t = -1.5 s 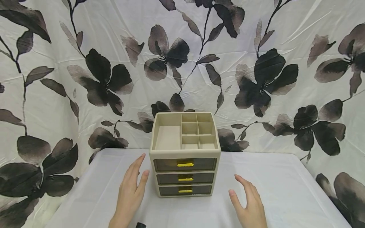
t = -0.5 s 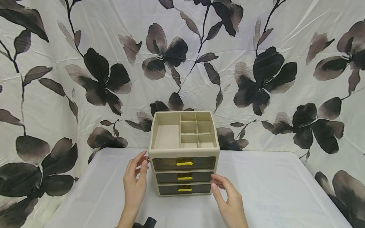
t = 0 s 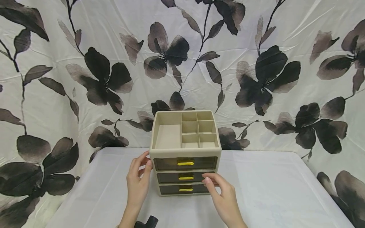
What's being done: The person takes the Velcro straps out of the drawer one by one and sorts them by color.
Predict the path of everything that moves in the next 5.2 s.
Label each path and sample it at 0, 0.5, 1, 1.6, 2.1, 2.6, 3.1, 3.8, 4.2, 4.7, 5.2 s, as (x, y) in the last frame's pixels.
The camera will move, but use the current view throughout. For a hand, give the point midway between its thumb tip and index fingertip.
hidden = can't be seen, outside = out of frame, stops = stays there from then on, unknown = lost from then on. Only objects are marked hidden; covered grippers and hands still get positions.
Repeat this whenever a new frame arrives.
translucent top drawer with gold handle: (186, 163) (186, 163) (186, 163) (185, 163) (186, 163) (186, 165) (186, 169) (187, 179) (189, 187) (190, 190) (190, 190)
right hand: (198, 175) (190, 171) (185, 167) (182, 164) (182, 163) (182, 166) (182, 171) (184, 189) (186, 201) (188, 209) (186, 214)

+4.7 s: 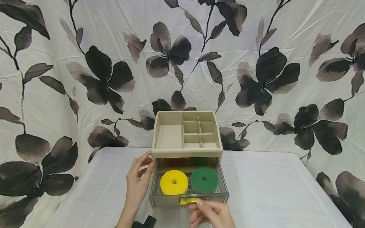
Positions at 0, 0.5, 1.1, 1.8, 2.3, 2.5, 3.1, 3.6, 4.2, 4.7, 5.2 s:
right hand: (187, 201) (185, 206) (186, 209) (200, 206) (205, 191) (203, 183) (197, 176) (193, 183) (193, 185) (193, 184) (192, 182)

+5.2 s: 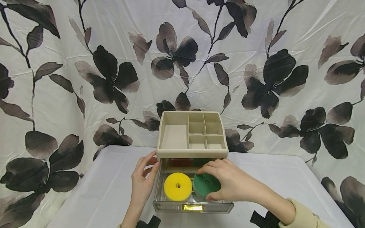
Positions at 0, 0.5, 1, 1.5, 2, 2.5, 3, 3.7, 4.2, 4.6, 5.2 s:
green Velcro strap roll: (206, 184) (207, 182) (209, 179) (215, 175) (226, 173) (239, 170) (244, 167) (241, 165) (239, 165) (238, 166) (237, 168)
right hand: (197, 185) (197, 182) (197, 179) (204, 175) (215, 173) (228, 168) (232, 164) (230, 161) (229, 161) (228, 162) (228, 166)

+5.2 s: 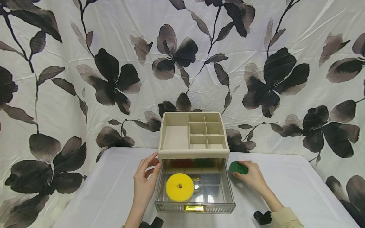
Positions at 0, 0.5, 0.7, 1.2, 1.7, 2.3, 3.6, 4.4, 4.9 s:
right hand: (230, 166) (229, 168) (228, 168) (229, 168) (231, 166) (233, 166) (227, 164) (204, 170) (190, 178)

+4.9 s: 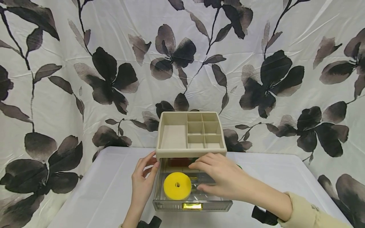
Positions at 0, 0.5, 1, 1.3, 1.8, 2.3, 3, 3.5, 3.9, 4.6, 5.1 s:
yellow Velcro strap roll: (177, 186) (177, 186) (177, 186) (177, 187) (178, 187) (179, 186) (187, 181) (190, 178) (197, 177) (220, 177) (235, 179)
right hand: (188, 177) (180, 184) (174, 186) (171, 189) (170, 190) (171, 189) (179, 183) (181, 181) (188, 181) (211, 180) (226, 181)

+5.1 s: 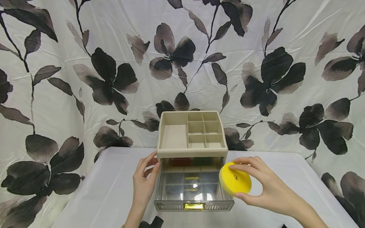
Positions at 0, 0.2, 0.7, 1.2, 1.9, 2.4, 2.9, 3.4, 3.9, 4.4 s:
yellow Velcro strap roll: (236, 179) (240, 181) (244, 183) (241, 184) (241, 187) stops
right hand: (227, 181) (232, 181) (236, 181) (232, 181) (231, 186) (232, 187) (231, 188) (231, 189) (234, 188) (231, 198)

